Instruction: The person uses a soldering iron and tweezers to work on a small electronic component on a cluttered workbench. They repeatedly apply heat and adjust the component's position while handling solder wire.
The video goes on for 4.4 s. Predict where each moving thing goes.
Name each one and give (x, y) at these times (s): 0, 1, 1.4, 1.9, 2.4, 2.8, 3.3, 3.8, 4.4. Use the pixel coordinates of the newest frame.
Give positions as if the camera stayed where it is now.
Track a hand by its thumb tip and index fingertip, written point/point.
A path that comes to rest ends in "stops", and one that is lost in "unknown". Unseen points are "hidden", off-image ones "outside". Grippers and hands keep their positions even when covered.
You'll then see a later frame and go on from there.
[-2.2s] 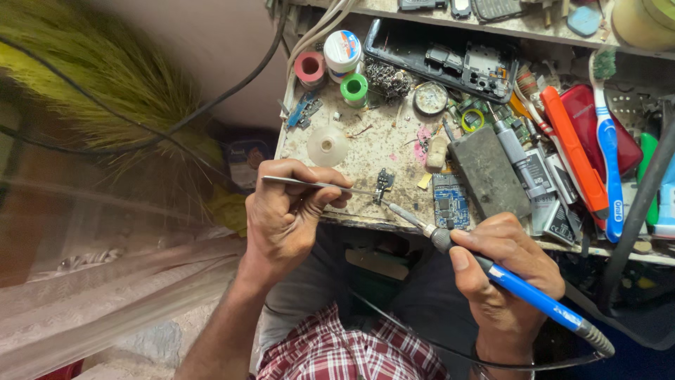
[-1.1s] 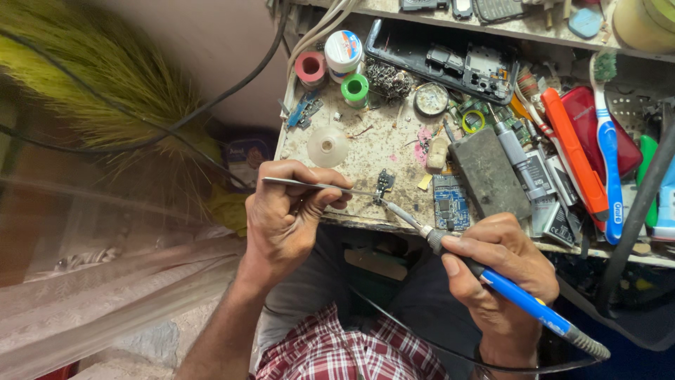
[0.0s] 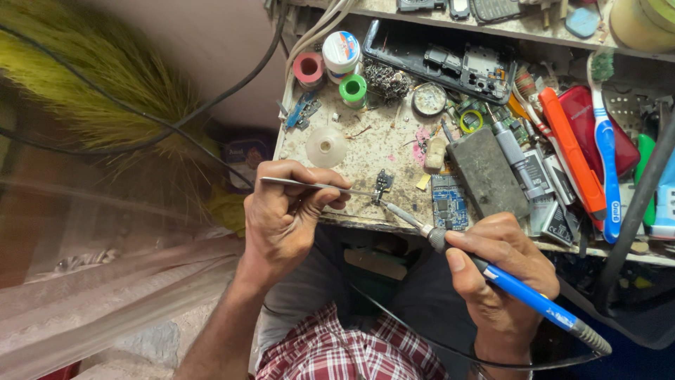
blue soldering iron: (496, 275) (495, 273) (495, 272) (496, 272) (496, 271) (499, 269) (500, 267) (504, 265) (510, 271)
right hand: (447, 252)/(455, 233) (448, 246)/(454, 234) (449, 247)/(454, 234) (450, 244)/(455, 234) (450, 241)/(456, 231) (454, 240)/(455, 231) (460, 237)/(460, 231) (463, 231)/(460, 230) (472, 235)/(466, 236)

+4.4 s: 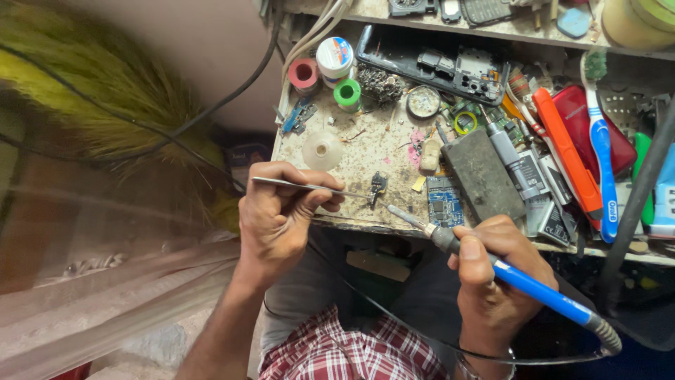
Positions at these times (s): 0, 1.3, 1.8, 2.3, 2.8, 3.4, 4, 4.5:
blue soldering iron: (503, 271) (499, 261) (495, 259) stops
right hand: (465, 236)/(460, 237) (460, 223)/(456, 225) (455, 220)/(452, 222) (460, 223)/(455, 224) (455, 220)/(452, 224) stops

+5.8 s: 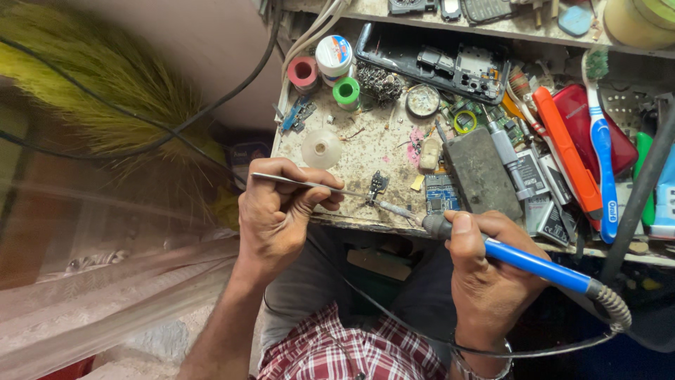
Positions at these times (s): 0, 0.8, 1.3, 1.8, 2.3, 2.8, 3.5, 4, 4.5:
blue soldering iron: (499, 251) (506, 259) (512, 275) (510, 267) (505, 259) (503, 257) (539, 277) (613, 344) (588, 340)
metal tweezers: (309, 185) (307, 184) (304, 184) (305, 185) (305, 186) (306, 187) (304, 176) (431, 156) (425, 167)
left hand: (321, 187)/(298, 175) (320, 187)/(297, 173) (316, 185)/(291, 173) (317, 186)/(293, 174) (318, 189)/(294, 175) (318, 187)/(295, 176) (315, 175)/(292, 153) (431, 165)/(409, 119) (353, 166)/(340, 160)
right hand: (460, 212)/(455, 218) (469, 221)/(459, 230) (487, 238)/(475, 247) (477, 227)/(467, 232) (468, 219)/(460, 232) (468, 216)/(460, 231) (518, 251)/(508, 236) (599, 336)/(588, 290) (564, 325)/(568, 280)

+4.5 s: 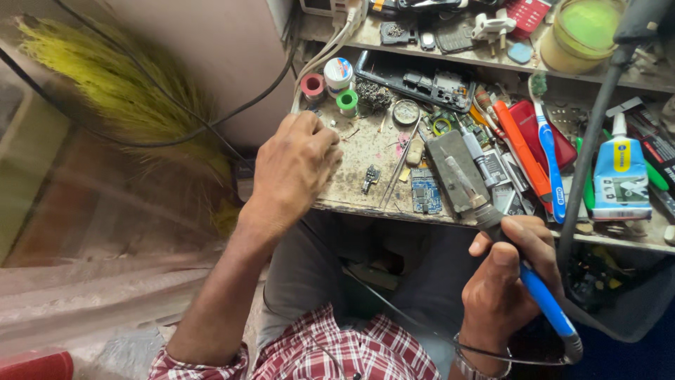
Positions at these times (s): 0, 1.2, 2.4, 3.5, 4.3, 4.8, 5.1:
blue soldering iron: (519, 265) (429, 230) (394, 224) (406, 208) (426, 264) (420, 263) (420, 263)
translucent white solder wire spool: hidden (361, 235) hidden (326, 221) hidden hidden hidden
left hand: (341, 153)/(331, 148) (387, 253)/(377, 215) (353, 222)/(349, 212) (352, 215)/(350, 202) (342, 203)/(331, 211) (341, 202)/(330, 207) (338, 197)/(330, 205)
right hand: (501, 252)/(506, 226) (395, 227)/(416, 209) (369, 212)/(378, 203) (370, 213)/(394, 193) (404, 239)/(422, 226) (398, 240)/(403, 232) (396, 241)/(400, 231)

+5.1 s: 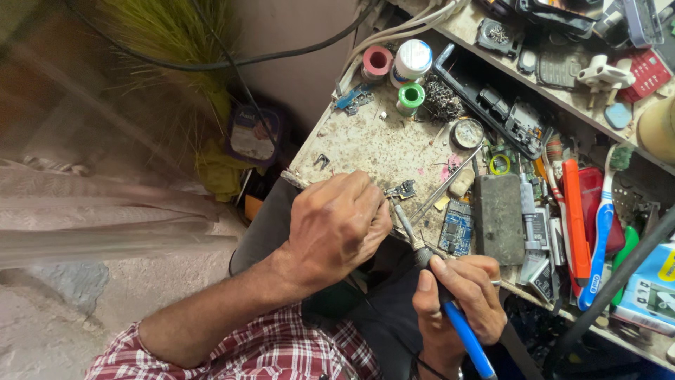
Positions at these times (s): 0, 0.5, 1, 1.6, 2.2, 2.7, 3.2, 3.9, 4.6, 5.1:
blue soldering iron: (446, 302) (441, 301) (437, 299) (444, 300) (450, 298) (479, 306) (483, 308) (464, 301) stops
left hand: (380, 201)/(372, 208) (382, 203)/(373, 207) (383, 198)/(374, 203) (388, 200)/(380, 199) (388, 201)/(383, 199) (393, 207)/(387, 200) (394, 194)/(387, 189) (399, 203)/(386, 207) stops
right hand: (425, 268)/(433, 260) (418, 269)/(425, 261) (415, 269)/(424, 260) (421, 264)/(431, 260) (427, 262)/(437, 255) (453, 270)/(463, 260) (456, 271)/(468, 264) (439, 263)/(451, 256) (432, 265)/(445, 253) (432, 262)/(444, 254)

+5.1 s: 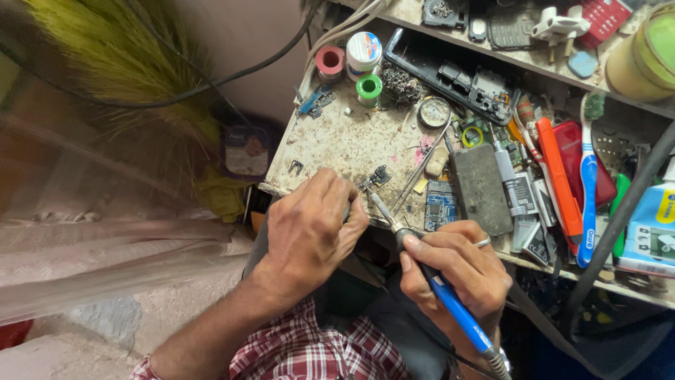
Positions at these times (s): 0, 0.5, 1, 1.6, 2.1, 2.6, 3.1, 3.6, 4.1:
blue soldering iron: (437, 284) (434, 283) (442, 281) (506, 309) (462, 279) (458, 277) (456, 278) (445, 277) (459, 272)
translucent white solder wire spool: hidden hidden hidden (329, 192) (336, 176) (343, 172) (337, 199) (339, 200) (334, 211)
left hand: (362, 198)/(349, 202) (359, 199)/(349, 200) (360, 203)/(350, 199) (353, 187)/(349, 172) (359, 175)/(357, 155) (359, 168)/(357, 151) (359, 188)/(345, 164) (358, 191)/(345, 170) (356, 197)/(345, 172)
right hand: (404, 251)/(411, 241) (401, 250)/(406, 241) (402, 244)/(408, 235) (472, 269)/(484, 260) (430, 246)/(440, 237) (427, 246)/(437, 234) (424, 246)/(435, 237) (412, 246)/(425, 236) (412, 254)/(451, 230)

